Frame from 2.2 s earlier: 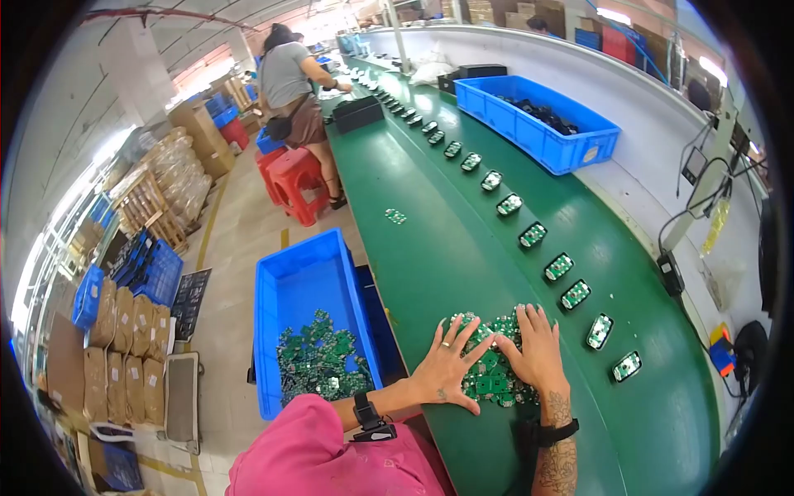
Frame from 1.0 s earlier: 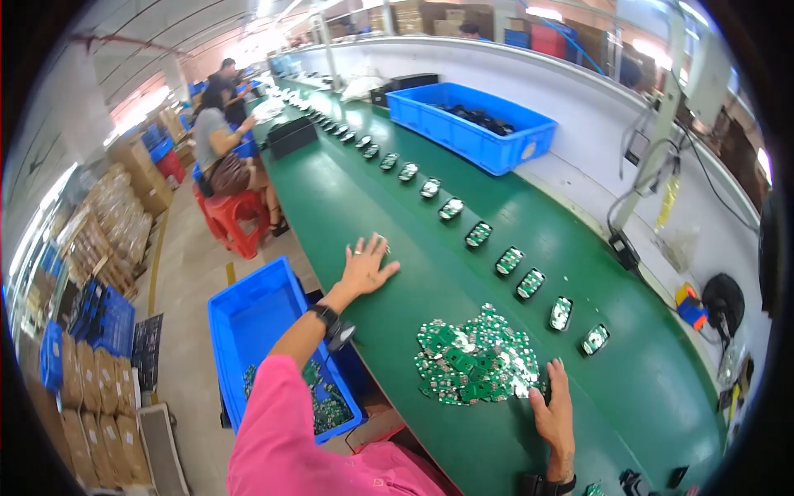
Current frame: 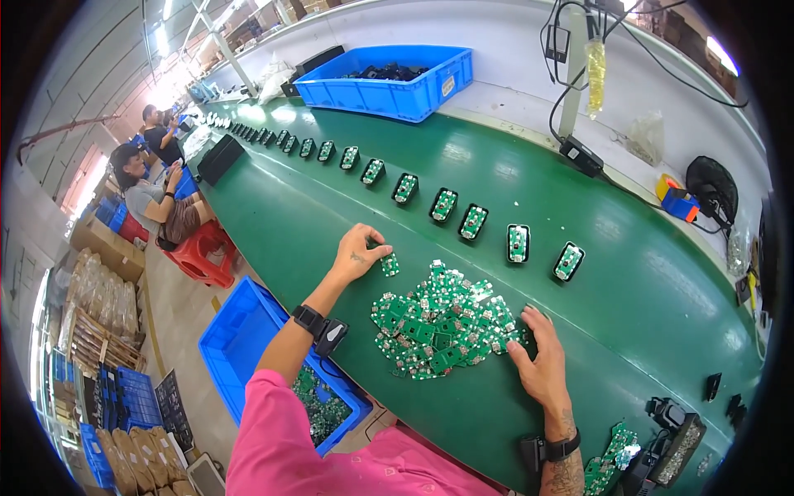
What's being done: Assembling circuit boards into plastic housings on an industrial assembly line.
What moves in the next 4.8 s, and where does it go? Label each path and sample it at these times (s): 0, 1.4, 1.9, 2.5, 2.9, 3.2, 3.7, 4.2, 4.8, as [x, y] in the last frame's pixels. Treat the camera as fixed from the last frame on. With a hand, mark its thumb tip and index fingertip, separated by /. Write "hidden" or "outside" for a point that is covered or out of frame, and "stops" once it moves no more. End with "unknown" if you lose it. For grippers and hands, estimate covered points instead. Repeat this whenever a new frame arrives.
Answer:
green circuit board: [390, 264] [568, 326] [580, 332] [584, 351] [587, 357] [586, 360] [584, 368] [574, 376] [586, 368]
left hand: [390, 250]/[378, 241] [513, 311]/[519, 307] [512, 316]/[518, 300] [532, 375]/[530, 349] [530, 379]/[530, 353] [530, 382]/[531, 359] [528, 377]/[530, 367] [513, 367]/[530, 365] [533, 391]/[533, 330]
right hand: [512, 347]/[525, 316] [544, 344]/[544, 337] [554, 351]/[552, 344] [558, 364]/[558, 342] [560, 369]/[560, 344] [560, 373]/[560, 353] [555, 381]/[552, 368] [547, 392]/[548, 374] [565, 372]/[555, 368]

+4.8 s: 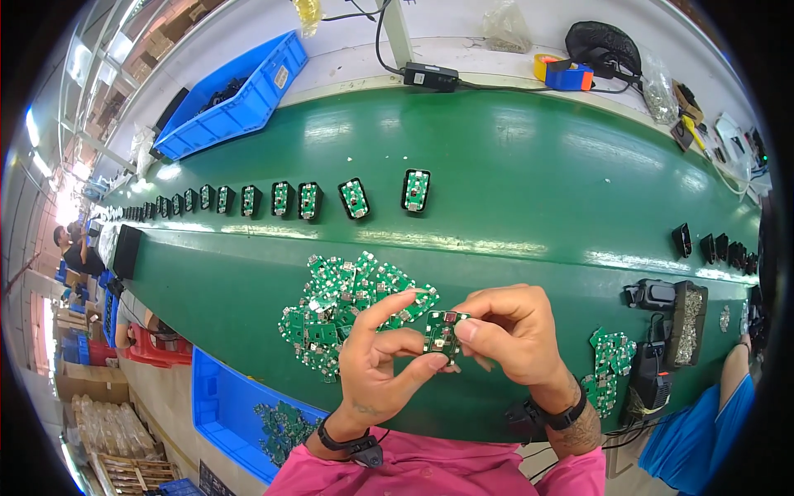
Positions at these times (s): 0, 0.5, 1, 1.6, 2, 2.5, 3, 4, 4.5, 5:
green circuit board: [444, 337] [447, 345] [448, 347] [453, 344] [453, 345] [465, 345] [501, 350] [502, 340] [482, 390] [482, 416]
black plastic housing: [681, 241] [681, 241] [681, 241] [681, 241] [681, 241] [681, 241] [670, 234] [470, 382] [409, 362] [410, 356]
left hand: [440, 358]/[407, 292] [440, 375]/[414, 301] [458, 397]/[435, 300] [461, 390]/[437, 301] [463, 391]/[438, 303] [476, 380]/[456, 318] [499, 378]/[497, 332] [488, 388]/[482, 338] [433, 364]/[437, 325] [443, 372]/[452, 357]
right hand: [463, 327]/[448, 326] [464, 334]/[444, 331] [464, 328]/[444, 326] [487, 309]/[448, 322] [463, 324]/[444, 325] [508, 276]/[508, 260] [671, 240]/[678, 227] [498, 390]/[499, 345] [468, 443]/[479, 401] [478, 433]/[483, 401]

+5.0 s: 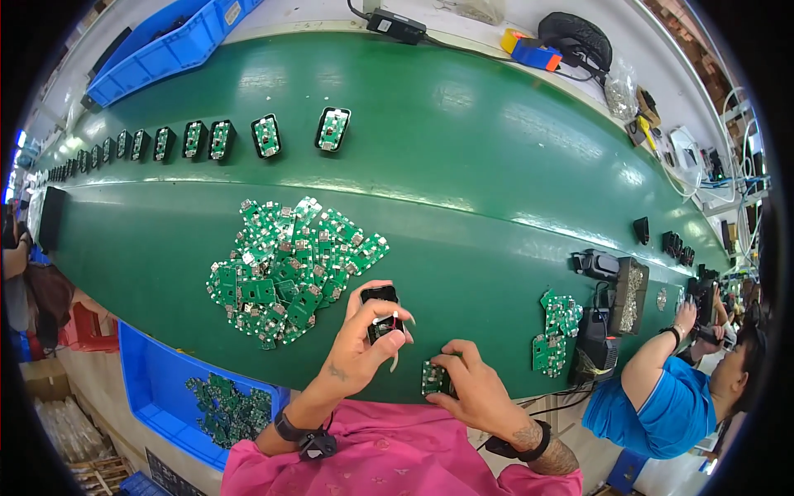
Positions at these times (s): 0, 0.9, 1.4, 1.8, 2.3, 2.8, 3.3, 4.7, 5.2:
green circuit board: [435, 378] [426, 344] [420, 338] [417, 330] [419, 329] [419, 341] [422, 335] [454, 333] [431, 344]
black plastic housing: [382, 314] [401, 319] [416, 329] [413, 322] [415, 324] [421, 331] [424, 327] [427, 322] [437, 312]
left hand: [397, 332]/[405, 316] [405, 347]/[428, 331] [431, 357]/[416, 289] [410, 338]/[409, 295] [410, 342]/[412, 298] [411, 354]/[418, 304] [410, 350]/[417, 303] [425, 346]/[438, 303] [420, 333]/[438, 295]
right hand: [433, 396]/[435, 362] [445, 340]/[444, 324] [438, 335]/[442, 319] [440, 339]/[435, 327] [435, 337]/[432, 336] [434, 354]/[435, 353] [429, 344]/[434, 344] [474, 327]/[468, 336] [439, 346]/[444, 354]

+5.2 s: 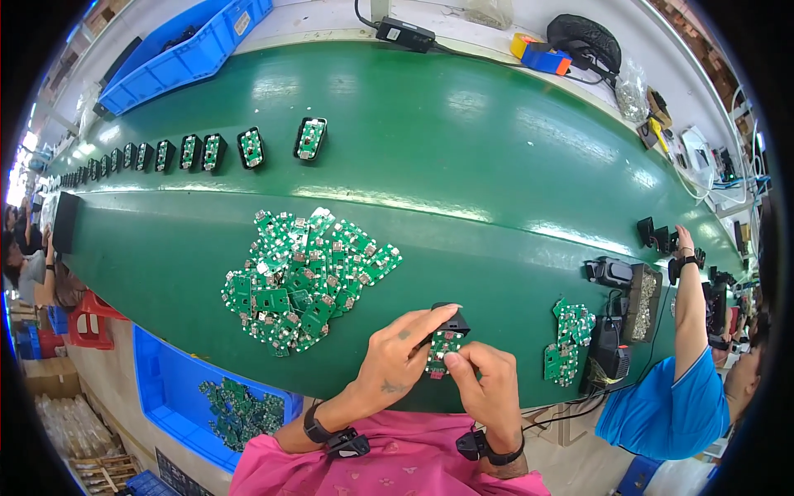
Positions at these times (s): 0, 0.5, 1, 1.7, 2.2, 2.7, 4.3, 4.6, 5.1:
green circuit board: [443, 352] [448, 326] [445, 324] [436, 323] [429, 323] [420, 324] [335, 140] stops
black plastic housing: [449, 322] [448, 323] [445, 323] [450, 322] [429, 324] [420, 324] [335, 142] stops
black plastic housing: [645, 232] [645, 232] [645, 232] [645, 232] [645, 232] [645, 232] [623, 220] [625, 221] [495, 365]
left hand: [432, 341]/[451, 304] [436, 340]/[447, 302] [434, 323]/[440, 299] [436, 330]/[440, 308] [419, 312]/[423, 303] [427, 343]/[408, 280] [463, 381]/[464, 366] [471, 381]/[472, 364] [438, 357]/[426, 315]
right hand: [451, 355]/[456, 362] [454, 333]/[463, 349] [449, 332]/[459, 300] [448, 332]/[458, 304] [421, 353]/[448, 297] [415, 355]/[438, 301] [621, 222]/[632, 211] [627, 228]/[636, 213] [438, 367]/[456, 328]

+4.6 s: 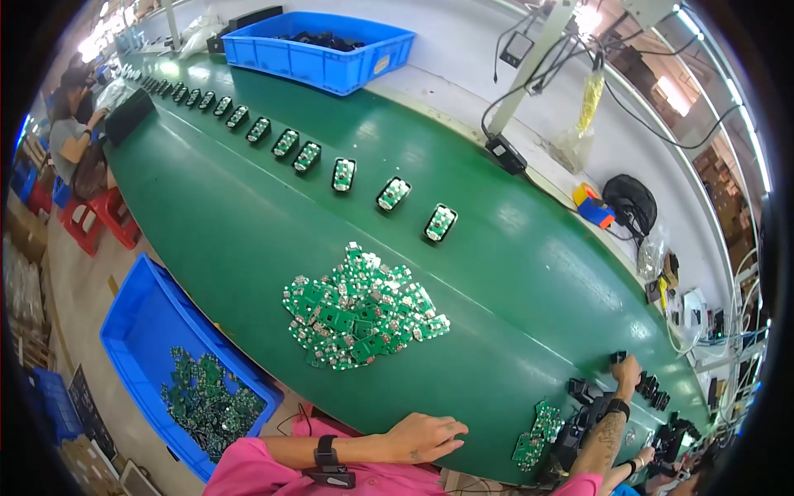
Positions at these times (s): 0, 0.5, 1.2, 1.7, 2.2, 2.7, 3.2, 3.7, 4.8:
black plastic housing: [619, 360] [490, 407] [488, 418] [484, 420] [478, 397] [477, 401] [498, 411] [504, 417] [508, 403]
green circuit board: hidden hidden hidden [523, 450] [464, 443] [464, 445] [457, 438] [461, 428] [472, 424]
left hand: [461, 444]/[466, 432] [449, 414]/[449, 380] [444, 429]/[461, 412] [447, 426]/[445, 428] [450, 436]/[462, 433] [448, 443]/[461, 437] [450, 448]/[473, 409] [455, 435]/[473, 407] [459, 428]/[479, 398]
right hand: [618, 367]/[630, 357] [446, 422]/[472, 396] [474, 436]/[490, 427] [511, 459]/[523, 456] [485, 443]/[482, 437] [483, 440]/[480, 436] [469, 438]/[475, 434] [471, 432]/[481, 428] [477, 434]/[479, 435]

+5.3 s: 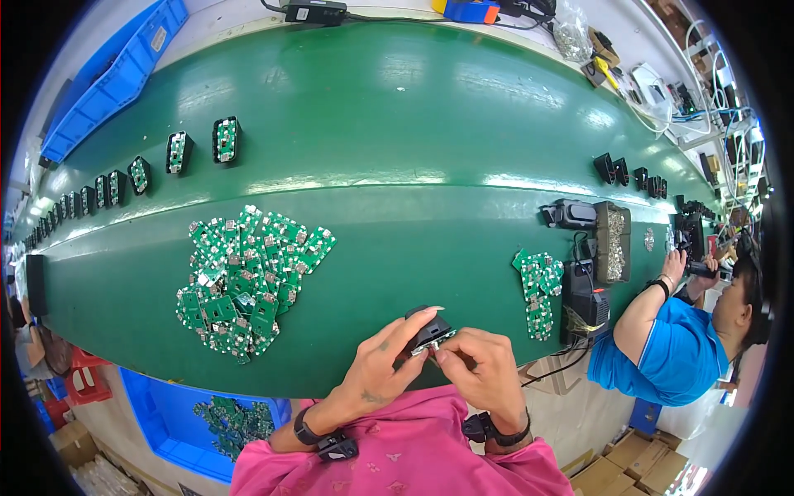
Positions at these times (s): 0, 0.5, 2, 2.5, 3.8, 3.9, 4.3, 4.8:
black plastic housing: [427, 330] [427, 322] [411, 310] [398, 313] [392, 200] [383, 156] [348, 132] [348, 132]
green circuit board: [434, 341] [433, 331] [407, 331] [399, 317] [390, 200] [382, 154] [349, 131] [349, 131]
left hand: [421, 352]/[430, 308] [421, 343]/[429, 300] [387, 328]/[401, 290] [390, 326]/[391, 289] [380, 308]/[365, 272] [396, 323]/[386, 290] [391, 339]/[394, 321] [399, 339]/[401, 322]
right hand: [442, 354]/[445, 354] [438, 343]/[440, 345] [418, 342]/[422, 354] [410, 327]/[427, 348] [401, 192]/[401, 172] [390, 146]/[393, 128] [405, 115]/[429, 101] [582, 177]/[613, 156]

